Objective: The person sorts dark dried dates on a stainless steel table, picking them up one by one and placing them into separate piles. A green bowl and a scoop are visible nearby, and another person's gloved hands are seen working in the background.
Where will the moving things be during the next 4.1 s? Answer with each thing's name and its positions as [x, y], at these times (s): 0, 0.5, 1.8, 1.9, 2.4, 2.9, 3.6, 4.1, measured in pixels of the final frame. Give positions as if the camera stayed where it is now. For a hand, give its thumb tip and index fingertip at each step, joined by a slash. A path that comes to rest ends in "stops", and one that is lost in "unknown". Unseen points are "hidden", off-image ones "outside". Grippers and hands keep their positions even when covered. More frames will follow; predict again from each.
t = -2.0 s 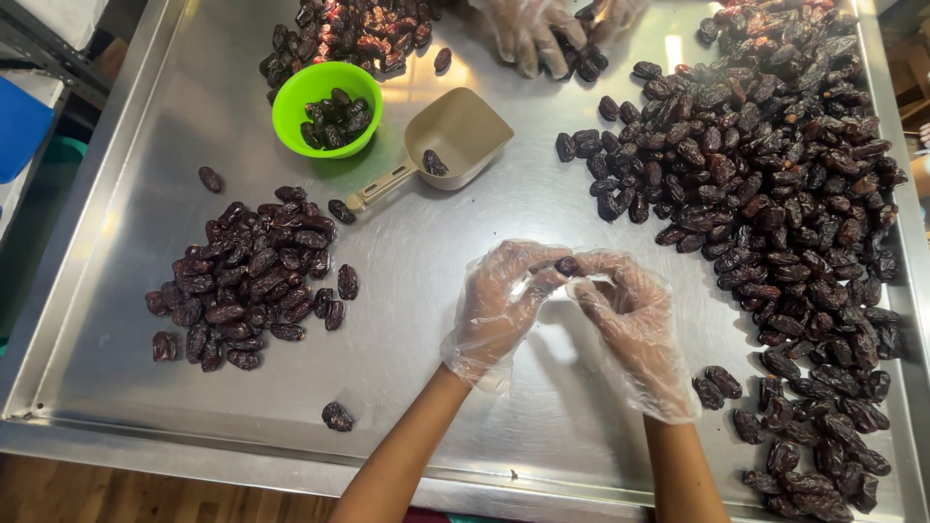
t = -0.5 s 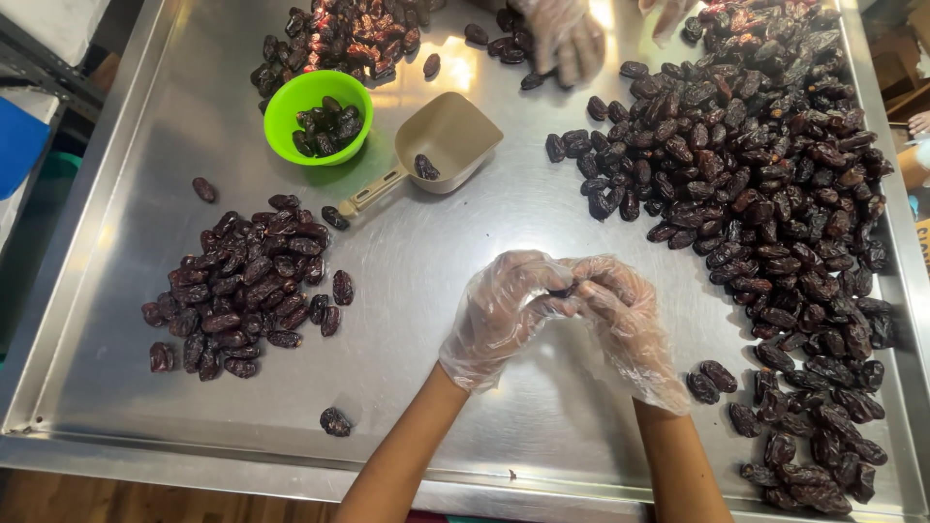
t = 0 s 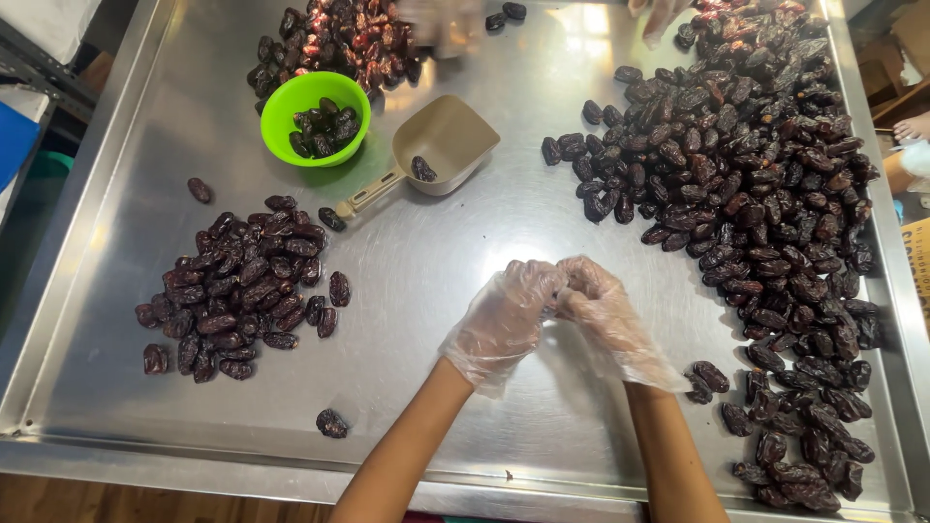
dark dried date: hidden hidden [579, 312] [579, 315] [573, 353] [550, 335] hidden hidden
green plastic bowl: [315, 119] [315, 119] [315, 119] [315, 119] [315, 119] [315, 119] [315, 119] [396, 153]
left hand: [506, 295]/[518, 272] [552, 306]/[574, 309] [569, 318]/[573, 331] [567, 338]/[571, 338] [559, 312]/[560, 323] [575, 322]/[570, 322] [334, 244]/[362, 268] [335, 156]/[341, 155]
right hand: [553, 297]/[548, 280] [566, 282]/[581, 288] [573, 304]/[568, 301] [575, 306]/[570, 303] [588, 332]/[599, 346] [612, 304]/[588, 318] [612, 267]/[583, 263] [611, 265]/[590, 258]

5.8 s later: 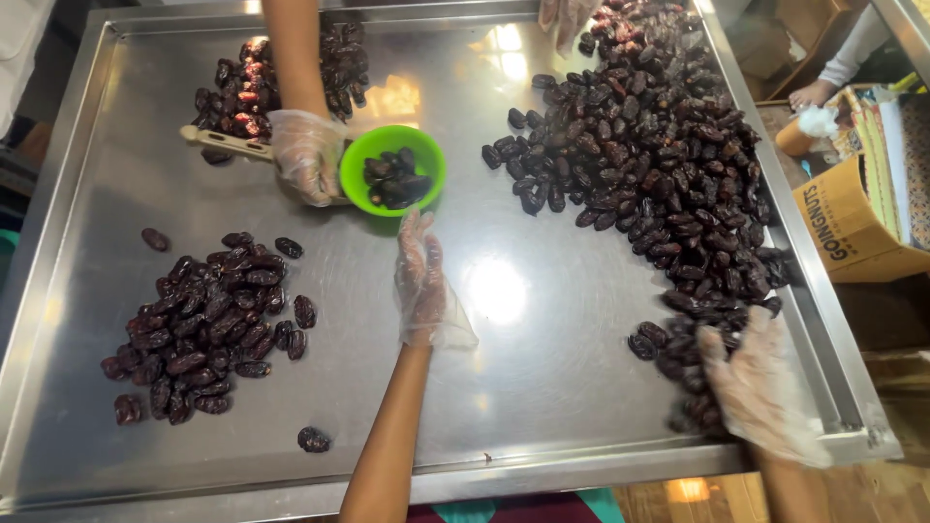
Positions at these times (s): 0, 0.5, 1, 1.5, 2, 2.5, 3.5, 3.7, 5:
bunch of dark dates: [695, 363] [530, 321] [521, 322] [463, 292] stops
handful of dark dates: hidden hidden hidden hidden hidden hidden [467, 278] [500, 272] [447, 270]
left hand: [431, 238]/[414, 210] [415, 235]/[427, 211] [436, 238]/[451, 223] [458, 240]/[474, 222] [483, 259]/[471, 261] [493, 266]/[477, 249] [472, 251]/[487, 244] [491, 252]/[500, 250] [487, 274]/[473, 247]
right hand: [775, 320]/[755, 293] [602, 308]/[606, 279] [561, 355]/[599, 370] [565, 264]/[547, 229] [549, 244]/[556, 240] [541, 271]/[542, 256] [559, 254]/[544, 243] [537, 256]/[528, 241] [527, 246]/[531, 240]

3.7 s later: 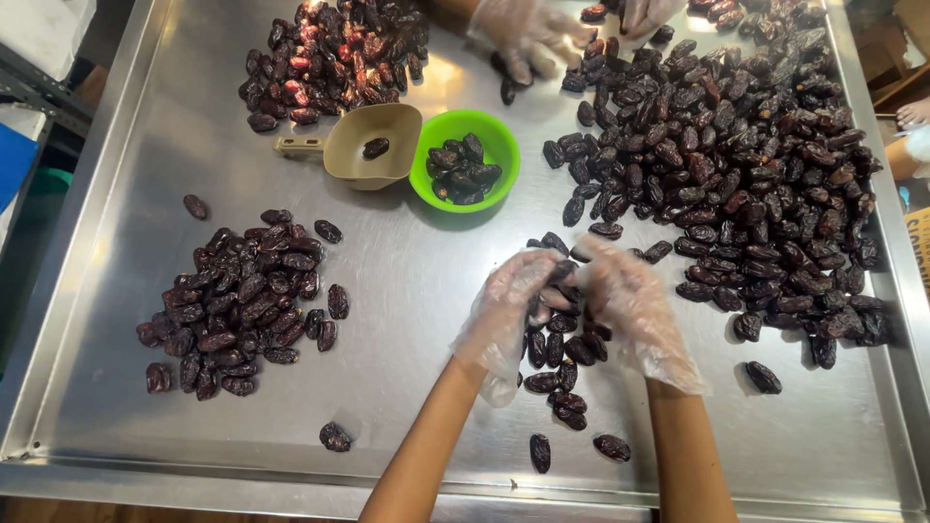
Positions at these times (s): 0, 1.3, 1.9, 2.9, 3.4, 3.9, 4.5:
handful of dark dates: [554, 283] [495, 272] hidden hidden hidden hidden hidden
handful of dark dates: hidden hidden hidden [517, 238] [509, 242] [511, 253] [506, 276]
left hand: [548, 261]/[556, 258] [540, 284]/[527, 250] [462, 232]/[459, 220] [521, 243]/[521, 225] [506, 252]/[509, 221] [508, 254]/[514, 223] [509, 240]/[529, 240]
right hand: [595, 267]/[585, 247] [584, 254]/[589, 248] [619, 254]/[620, 248] [606, 279]/[594, 259] [527, 311]/[535, 301] [560, 268]/[547, 267] [579, 266]/[569, 265]

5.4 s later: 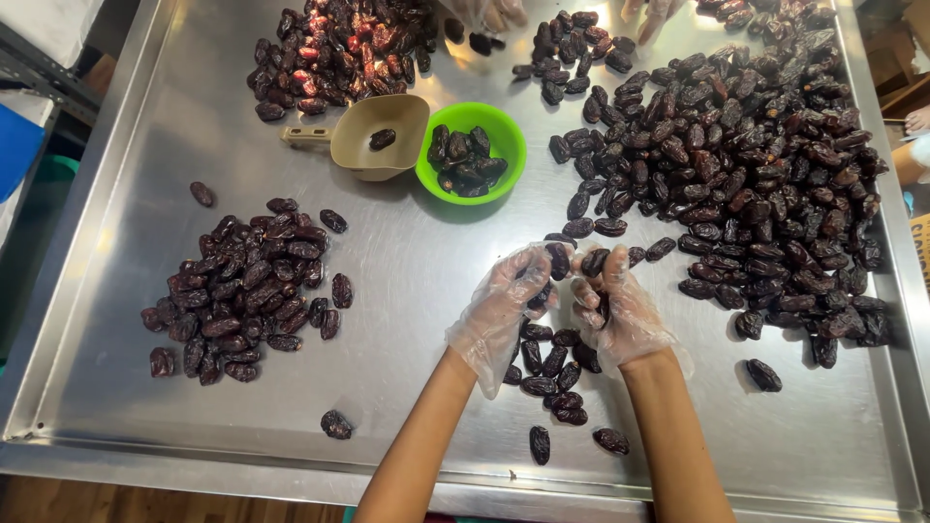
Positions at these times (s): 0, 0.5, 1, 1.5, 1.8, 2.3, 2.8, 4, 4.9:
handful of dark dates: [546, 273] [551, 276] [554, 276] [555, 278] [570, 296] [433, 245] hidden hidden hidden
handful of dark dates: [596, 269] [612, 266] [613, 271] [621, 284] [623, 293] hidden hidden hidden hidden
handful of dark dates: hidden hidden hidden hidden hidden hidden hidden [512, 279] [532, 278]
left hand: [555, 253]/[561, 260] [555, 254]/[567, 255] [558, 260]/[570, 244] [571, 273]/[580, 251] [566, 256]/[594, 261] [412, 195]/[433, 213] [411, 215]/[401, 216] [529, 263]/[525, 259] [551, 279]/[537, 265]
right hand: [620, 248]/[580, 262] [617, 241]/[589, 256] [614, 249]/[599, 254] [631, 247]/[613, 261] [603, 273]/[608, 278] [651, 251]/[631, 257] [592, 312]/[597, 299] [585, 314]/[586, 290] [620, 278]/[618, 275]

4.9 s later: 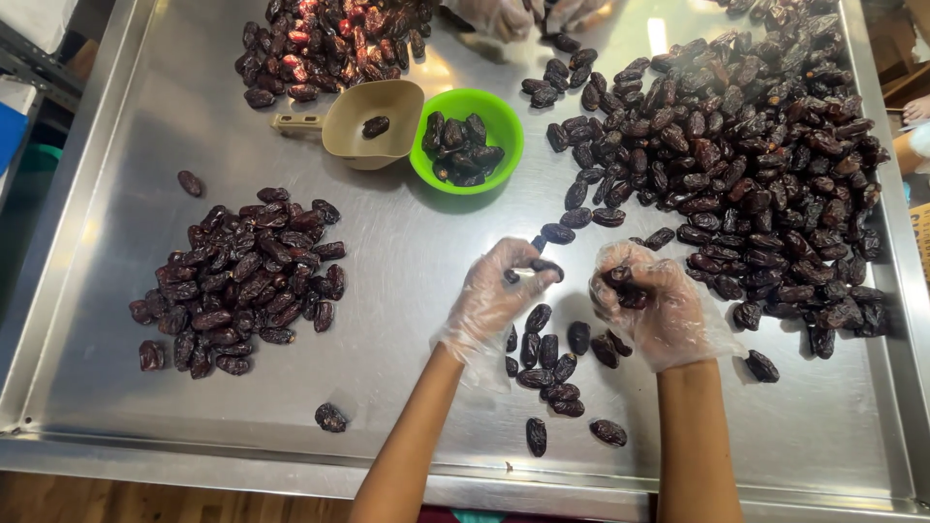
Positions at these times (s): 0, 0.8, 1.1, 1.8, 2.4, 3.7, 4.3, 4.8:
handful of dark dates: [535, 272] [514, 278] [521, 277] [535, 273] [534, 276] [541, 277] [553, 275] [543, 278]
handful of dark dates: [626, 286] [618, 313] [619, 303] [621, 282] [632, 274] [627, 288] [612, 295] [601, 290]
left hand: [555, 273]/[540, 259] [524, 246]/[525, 252] [552, 331]/[538, 300] [559, 285]/[547, 253] [563, 280]/[552, 254] [570, 277]/[566, 264] [553, 276]/[562, 259] [538, 259]/[559, 260]
right hand: [625, 272]/[622, 269] [599, 287]/[597, 307] [562, 356]/[578, 341] [582, 276]/[599, 258] [632, 264]/[640, 261] [627, 275]/[606, 261] [607, 277]/[588, 274] [601, 257]/[577, 242]

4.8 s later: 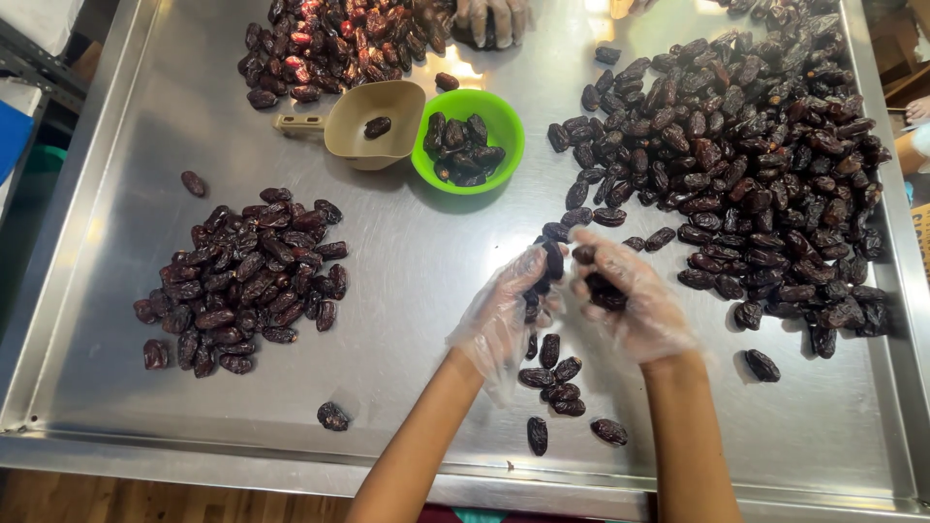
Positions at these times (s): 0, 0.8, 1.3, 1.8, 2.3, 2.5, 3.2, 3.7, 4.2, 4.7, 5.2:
handful of dark dates: [545, 276] [350, 241] hidden hidden hidden hidden hidden hidden hidden hidden hidden
dark dried date: [584, 254] [632, 239] [591, 253] [554, 271] [571, 289] [568, 288] [540, 262] hidden hidden hidden hidden
dark dried date: [536, 251] [536, 251] [536, 251] [536, 251] [536, 251] [536, 251] [536, 251] [536, 251] [536, 251] [520, 235] [547, 250]
dark dried date: hidden hidden hidden hidden hidden hidden hidden [628, 349] [626, 348] [614, 266] [604, 266]
left hand: [540, 256]/[561, 258] [343, 199]/[350, 212] [492, 229]/[481, 212] [537, 282]/[550, 263] [547, 291]/[571, 290] [554, 293]/[557, 296] [527, 252]/[531, 252] [429, 193]/[399, 156] [507, 243]/[503, 234] [534, 253]/[532, 224] [557, 255]/[555, 231]
right hand: [603, 255]/[579, 239] [652, 238]/[632, 239] [605, 251]/[592, 263] [559, 274]/[562, 270] [572, 289]/[566, 282] [589, 308]/[577, 295] [579, 273]/[578, 229] [671, 244]/[680, 219] [675, 353]/[646, 336] [594, 281]/[589, 246] [592, 281]/[599, 246]

